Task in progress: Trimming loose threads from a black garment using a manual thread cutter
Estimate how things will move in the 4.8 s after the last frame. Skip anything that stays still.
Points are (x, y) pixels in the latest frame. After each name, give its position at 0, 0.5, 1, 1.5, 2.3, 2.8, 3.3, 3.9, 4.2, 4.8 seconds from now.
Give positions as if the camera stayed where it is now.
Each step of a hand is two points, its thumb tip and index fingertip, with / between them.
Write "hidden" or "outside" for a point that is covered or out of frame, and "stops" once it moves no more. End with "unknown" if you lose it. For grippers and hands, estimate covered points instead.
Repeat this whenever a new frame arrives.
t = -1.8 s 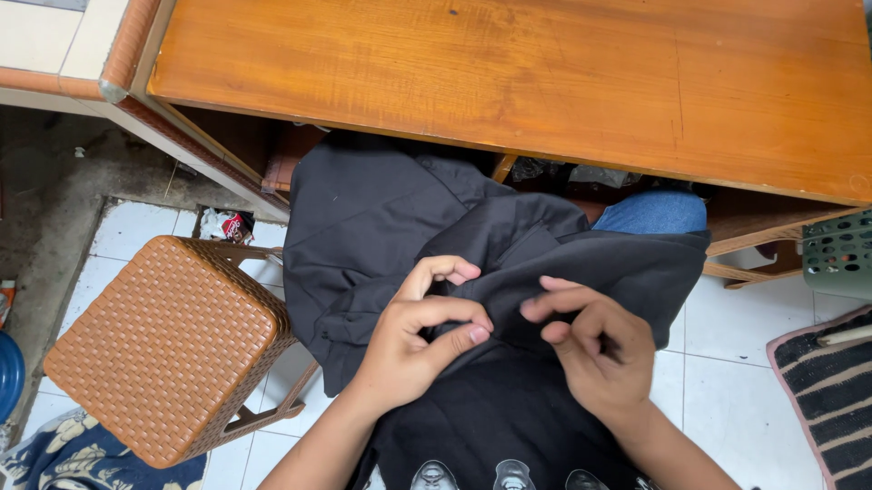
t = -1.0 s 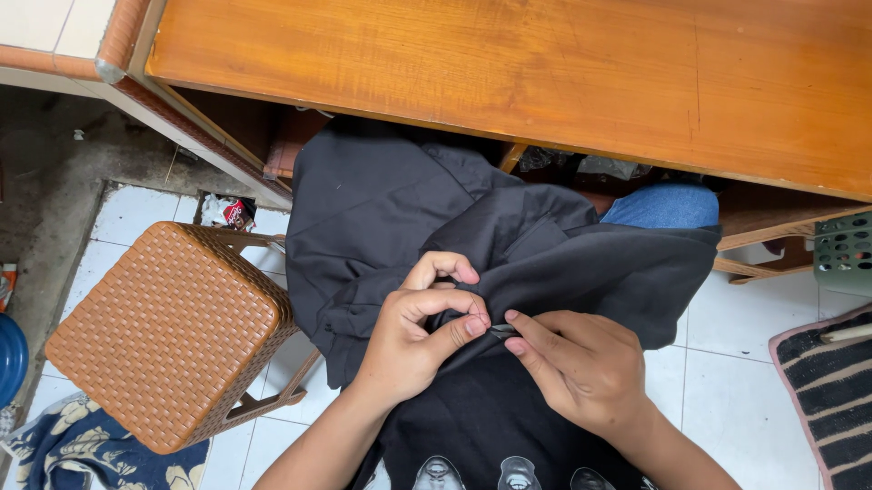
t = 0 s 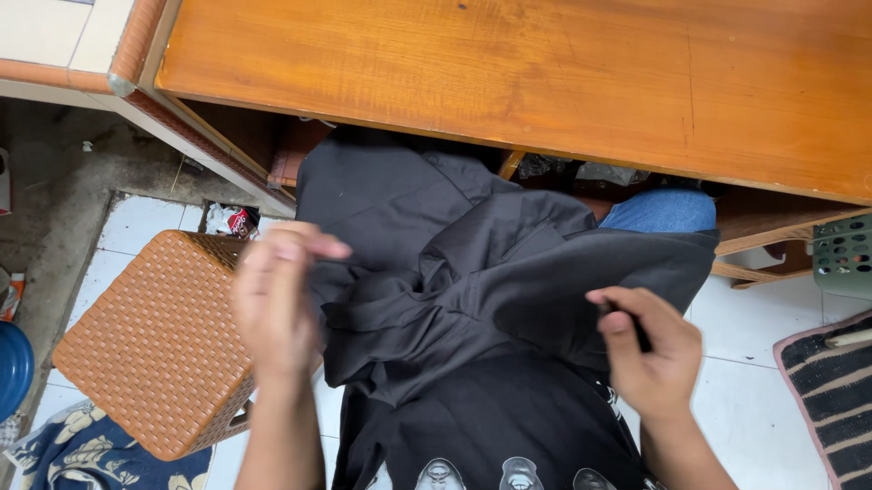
black garment: (470, 265) (478, 262) (497, 260) (528, 309) (501, 261) (498, 267) (492, 263) (492, 268) (487, 271) (484, 270)
small black thread cutter: (605, 310) (694, 369) hidden hidden hidden (656, 341) (635, 341) (612, 345) (602, 346) (614, 342)
left hand: (291, 247)/(313, 259) (467, 351)/(412, 378) (430, 251)/(431, 252) (370, 299)/(359, 345) (401, 300)/(406, 314) (422, 300)/(415, 301) (544, 342)/(540, 336) (527, 347)/(520, 346) (517, 340)/(505, 357) (436, 321)/(441, 343)
right hand: (612, 313)/(597, 298) (638, 355)/(683, 362) (662, 337)/(696, 361) (836, 393)/outside (628, 323)/(684, 362) (571, 334)/(653, 359) (558, 337)/(632, 359) (537, 344)/(609, 363) (532, 347)/(602, 363) (540, 339)/(611, 357)

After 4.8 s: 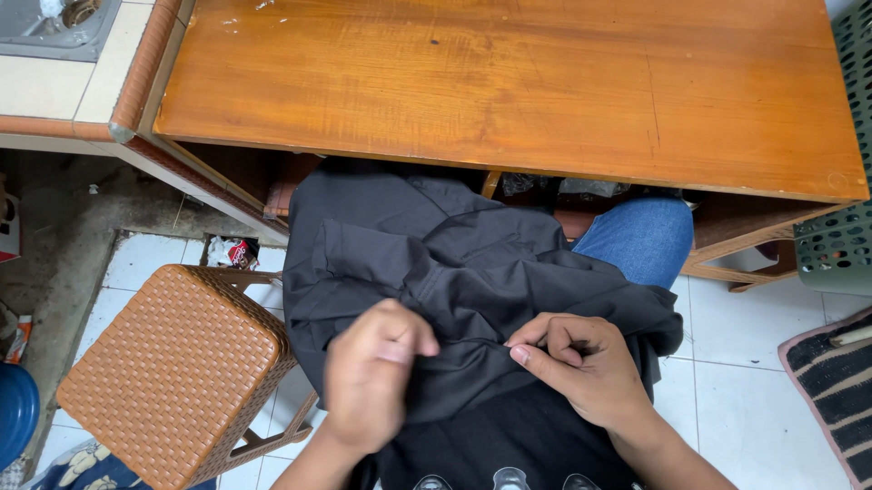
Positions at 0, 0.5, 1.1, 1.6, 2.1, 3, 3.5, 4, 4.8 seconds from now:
black garment: (456, 286) (447, 291) (449, 297) (446, 282) (447, 283) (438, 279) stops
small black thread cutter: (583, 348) (594, 404) (833, 356) (648, 314) (618, 307) (568, 297) hidden hidden (555, 304)
left hand: (403, 337)/(410, 357) (392, 283)/(376, 314) (282, 268)/(257, 323) (326, 247)/(299, 289) (317, 245)/(293, 276) (500, 321)/(496, 277) (499, 327)/(490, 268) (504, 329)/(512, 286) (507, 332)/(517, 309)
right hand: (514, 349)/(580, 363) (541, 356)/(594, 399) (746, 347)/(805, 375) (598, 294)/(650, 316) (597, 367)/(635, 388) (538, 263)/(563, 292) (513, 280)/(547, 297) (559, 284)/(604, 309) (547, 290)/(563, 310)

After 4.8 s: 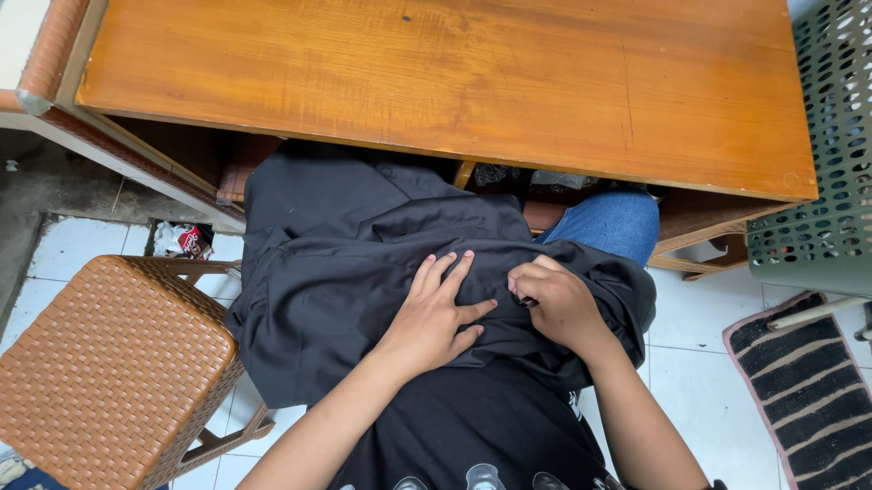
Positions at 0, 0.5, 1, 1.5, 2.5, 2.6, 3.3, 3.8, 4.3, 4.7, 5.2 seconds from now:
black garment: (406, 279) (409, 278) (416, 282) (425, 289) (425, 292) (425, 294) (432, 296) (429, 296) (428, 295) (425, 290) (414, 294)
small black thread cutter: (529, 301) (586, 323) hidden hidden (652, 338) (651, 336) (640, 324) (674, 351) (634, 350) hidden hidden
left hand: (480, 330)/(491, 306) (528, 312)/(533, 285) (494, 333)/(520, 297) (495, 339)/(504, 321) (469, 274)/(451, 239) (460, 263)/(443, 254) (314, 240)/(297, 250) (309, 276)/(286, 291) (430, 352)/(439, 307) (443, 308)/(412, 300) (452, 236)/(454, 238)
right hand: (521, 287)/(537, 307) (547, 294)/(579, 333) (795, 321)/(808, 363) (612, 297)/(629, 327) (639, 318)/(653, 333) (625, 317)/(651, 344) (603, 311)/(625, 332) (610, 357)/(662, 362) (589, 346)/(641, 360) (586, 387)/(622, 380) (588, 379)/(627, 376)

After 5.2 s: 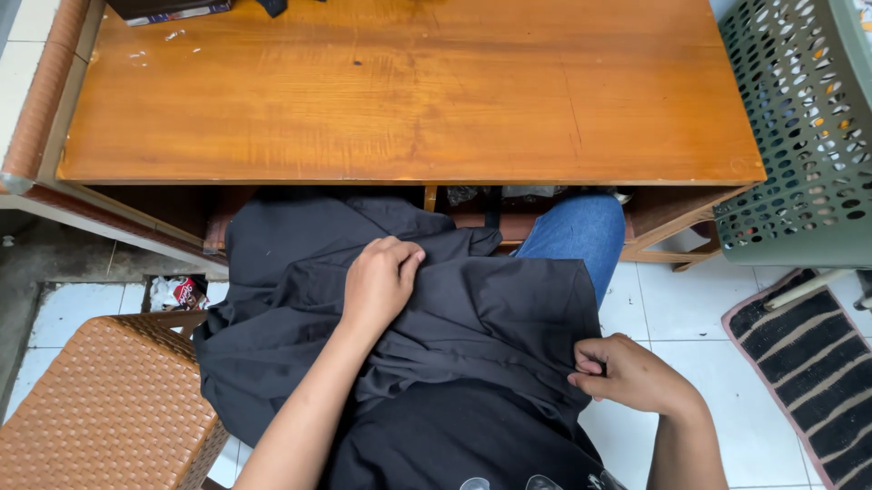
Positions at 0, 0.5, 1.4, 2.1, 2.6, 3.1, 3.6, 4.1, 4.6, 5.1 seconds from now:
black garment: (392, 316) (392, 313) (393, 313) (402, 317) (393, 316) (396, 312) (420, 314) (431, 258) (382, 291) (399, 327)
small black thread cutter: hidden hidden hidden (657, 325) (637, 340) (613, 313) (854, 316) hidden hidden hidden
left hand: (421, 257)/(425, 258) (448, 261)/(454, 267) (418, 244)/(418, 250) (88, 350)/(38, 313) (510, 374)/(502, 312) (460, 296)/(440, 267) (261, 314)/(251, 309) (163, 140)/(97, 114) (231, 308)/(225, 329) outside/(14, 321)
right hand: (572, 379)/(607, 371) (571, 376)/(605, 370) (567, 369)/(604, 365) (595, 330)/(647, 341) (568, 343)/(624, 357) (557, 307)/(596, 330) (772, 286)/(806, 314) (719, 158)/(713, 176) (569, 318)/(617, 333) unknown

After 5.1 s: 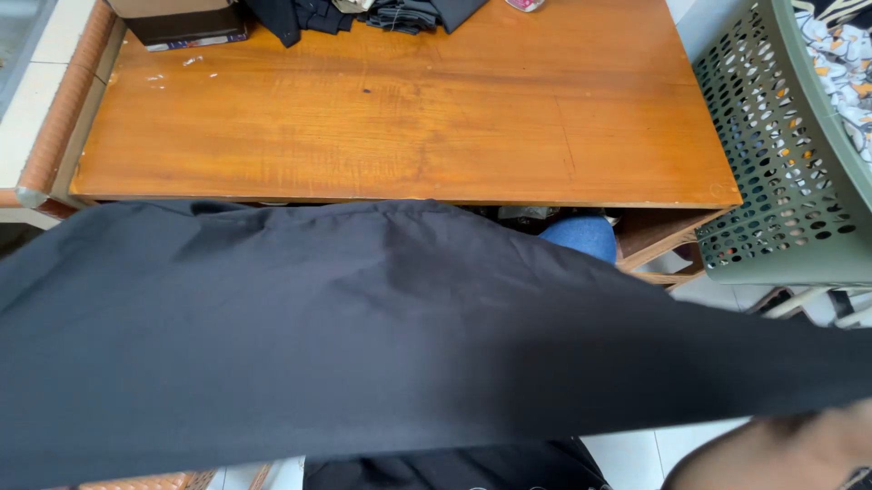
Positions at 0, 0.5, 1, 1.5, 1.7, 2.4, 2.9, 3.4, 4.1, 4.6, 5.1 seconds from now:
black garment: (409, 333) (440, 330) (424, 329) (386, 296) (400, 307) (407, 311) (423, 326) (419, 320) (397, 330) (391, 342) (391, 327)
small black thread cutter: hidden hidden hidden (715, 325) (681, 339) (685, 336) (698, 314) (710, 294) hidden hidden hidden
left hand: (8, 344)/(43, 323) (1, 288)/(39, 324) (269, 348)/(251, 340) (82, 213)/(75, 216) (187, 266)/(125, 262) (219, 323)/(196, 329) (45, 358)/(23, 360) (142, 292)/(100, 286) (257, 398)/(262, 389) (496, 359)/(491, 292) (516, 379)/(516, 370)

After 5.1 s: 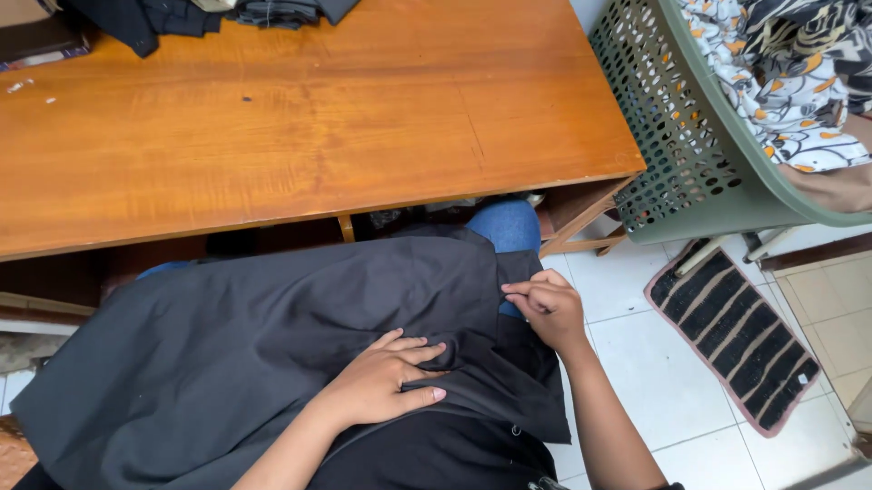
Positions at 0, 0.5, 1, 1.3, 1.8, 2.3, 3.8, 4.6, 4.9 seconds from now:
black garment: (307, 361) (301, 360) (303, 356) (301, 363) (294, 367) (294, 368) (277, 374) stops
small black thread cutter: hidden (590, 288) hidden hidden hidden hidden hidden (481, 355) (469, 348)
left hand: (442, 393)/(447, 379) (434, 394)/(441, 379) (432, 392)/(435, 384) (431, 392)/(436, 382) (429, 392)/(436, 380) (428, 391)/(437, 379) (459, 339)/(462, 335) (439, 327)/(444, 321) (438, 329)/(441, 326)
right hand: (510, 294)/(545, 313) (559, 272)/(583, 298) (507, 247)/(542, 266) (478, 260)/(510, 263) (503, 247)/(535, 255) (476, 256)/(499, 268) (464, 356)/(502, 375) (479, 358)/(474, 319) (462, 348)/(465, 332)

